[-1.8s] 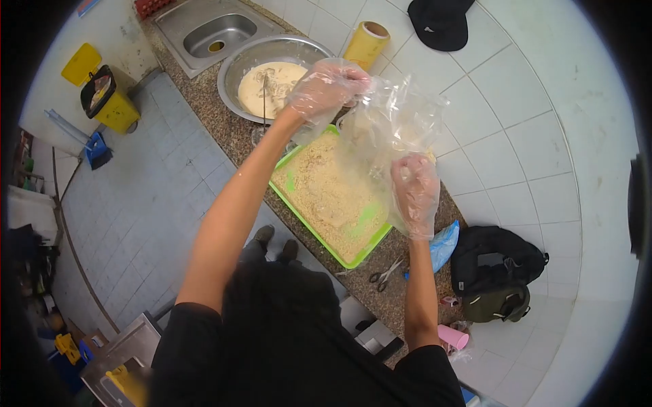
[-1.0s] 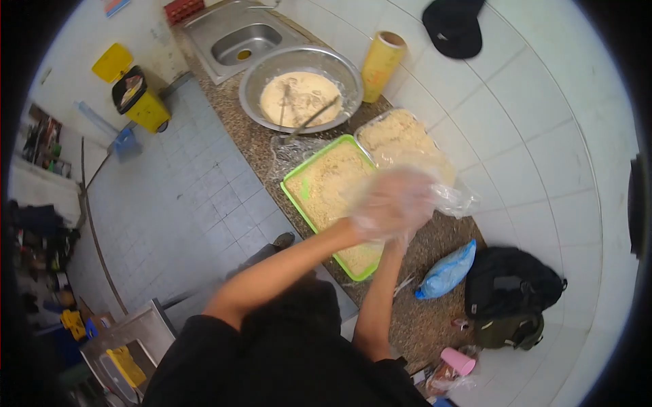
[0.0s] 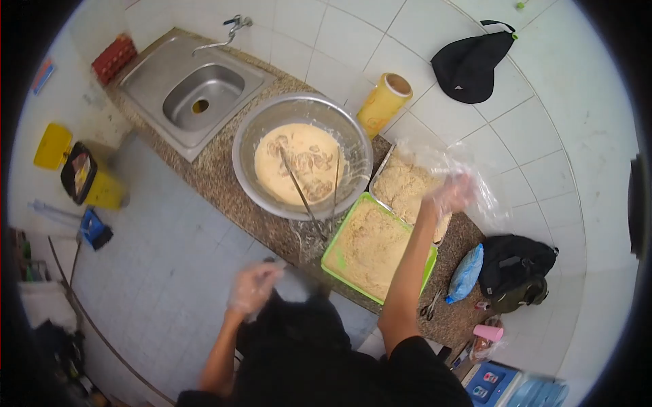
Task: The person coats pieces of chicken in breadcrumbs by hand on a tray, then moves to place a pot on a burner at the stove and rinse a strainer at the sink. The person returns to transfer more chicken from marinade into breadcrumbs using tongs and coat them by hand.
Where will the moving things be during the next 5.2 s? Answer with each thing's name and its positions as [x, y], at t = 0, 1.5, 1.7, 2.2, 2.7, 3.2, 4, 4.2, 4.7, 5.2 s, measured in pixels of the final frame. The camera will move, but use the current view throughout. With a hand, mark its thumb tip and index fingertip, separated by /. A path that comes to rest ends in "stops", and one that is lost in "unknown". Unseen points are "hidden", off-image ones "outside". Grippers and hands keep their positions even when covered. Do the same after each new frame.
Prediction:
clear plastic bag: [464, 181] [393, 132] stops
breaded chicken piece: hidden [402, 264] [410, 258] [404, 259] [402, 260] [400, 260] [396, 260] [394, 264] [407, 259] [449, 225]
left hand: [280, 276]/[279, 272] [380, 282]/[383, 270] [373, 283]/[372, 272] [400, 269]/[399, 264] [405, 247]/[408, 236] [392, 259]/[391, 250] [402, 277]/[404, 269] [393, 272]/[398, 262] [382, 253]/[382, 249] [369, 249]/[372, 241]
right hand: [462, 174]/[466, 174] [410, 271]/[415, 266] [419, 273]/[426, 265] [415, 271]/[417, 267] [416, 272]/[415, 269] [393, 255]/[390, 256] [412, 268]/[409, 267] [412, 260]/[412, 264] [421, 264]/[426, 258] [459, 224]/[461, 217]

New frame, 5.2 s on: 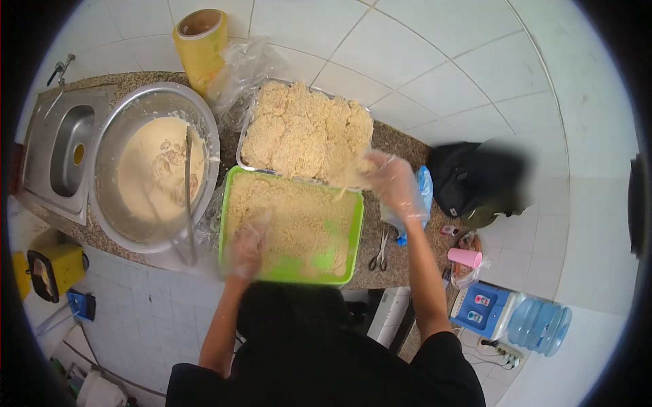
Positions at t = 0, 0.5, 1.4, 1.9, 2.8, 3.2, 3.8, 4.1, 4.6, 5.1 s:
breaded chicken piece: [362, 165] [359, 128] stops
breaded chicken piece: hidden hidden hidden [306, 219] [307, 208] [313, 206] [313, 206] [316, 207] stops
left hand: [262, 236]/[262, 225] [267, 237]/[267, 225] [287, 260]/[290, 242] [308, 253]/[308, 248] [287, 260]/[287, 243] [295, 257]/[293, 251] [319, 238]/[317, 223] [325, 233]/[328, 209] [302, 251]/[305, 229] [260, 249]/[252, 251]
right hand: [366, 172]/[368, 159] [359, 172]/[358, 168] [315, 235]/[328, 219] [302, 245]/[314, 227] [305, 223]/[314, 215] [319, 249]/[332, 233] [340, 219]/[346, 204] [347, 221]/[348, 209] [315, 216]/[323, 205] [312, 222]/[315, 207]

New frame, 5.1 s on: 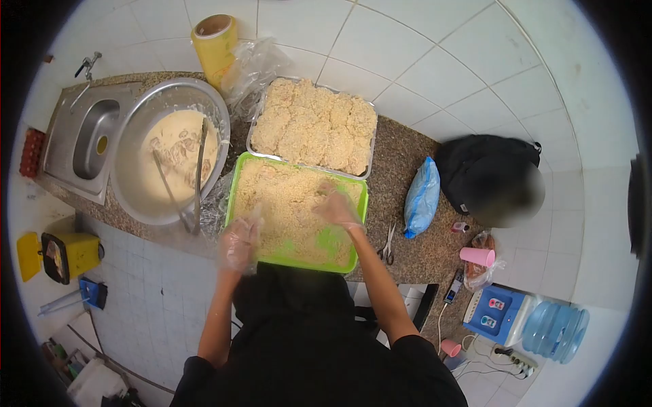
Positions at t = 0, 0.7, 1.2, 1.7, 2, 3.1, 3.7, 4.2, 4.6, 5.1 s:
breaded chicken piece: [324, 193] [350, 134] [348, 151] [348, 151] [348, 151] [348, 151] [348, 151] hidden hidden hidden
breaded chicken piece: hidden hidden hidden [293, 204] [296, 212] [310, 212] [318, 198] [331, 100] [336, 104] [342, 108]
breaded chicken piece: hidden hidden hidden hidden hidden [280, 223] [253, 221] [261, 207] [320, 90] [319, 100]
left hand: [260, 224]/[253, 227] [278, 213]/[272, 210] [259, 226]/[250, 218] [256, 228]/[249, 223] [264, 244]/[259, 243] [286, 245]/[288, 230] [259, 230]/[255, 223] [266, 216]/[264, 209] [335, 108]/[334, 87] [290, 147]/[288, 132]
right hand: [314, 206]/[319, 192] [348, 133]/[347, 126] [327, 189]/[329, 182] [282, 216]/[291, 208] [288, 225]/[302, 209] [305, 217]/[319, 216] [311, 206]/[316, 195] [326, 112]/[329, 97] [324, 202]/[327, 191] [281, 192]/[292, 189]

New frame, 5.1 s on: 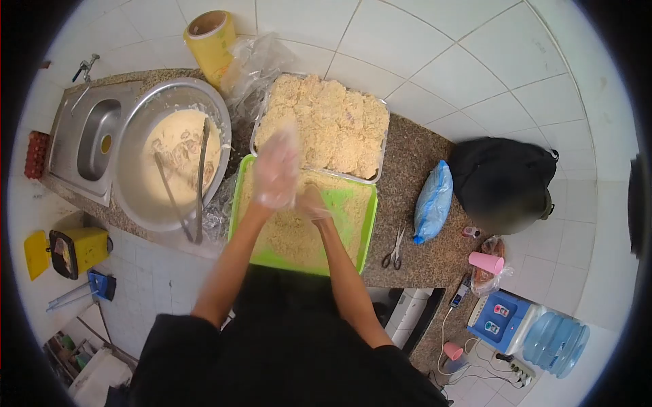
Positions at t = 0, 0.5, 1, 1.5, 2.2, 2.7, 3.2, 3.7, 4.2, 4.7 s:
breaded chicken piece: hidden hidden [306, 208] [318, 211] [320, 208] [307, 223] [317, 209] [321, 200] [305, 212] [318, 83]
breaded chicken piece: hidden hidden hidden hidden [272, 207] [272, 207] [272, 207] [272, 207] [266, 211] [270, 108]
left hand: [293, 155]/[292, 138] [261, 217]/[252, 207] [283, 247]/[281, 231] [304, 243]/[304, 230] [306, 250]/[302, 231] [282, 253]/[276, 247] [307, 235]/[309, 222] [313, 234]/[308, 218] [272, 238]/[274, 224] [267, 115]/[268, 111]
right hand: [286, 198]/[297, 193] [275, 188]/[288, 182] [293, 221]/[311, 205] [317, 227]/[328, 208] [310, 213]/[321, 205] [310, 242]/[324, 222] [325, 221]/[331, 201] [320, 203]/[327, 191] [305, 218]/[308, 201] [317, 89]/[319, 78]

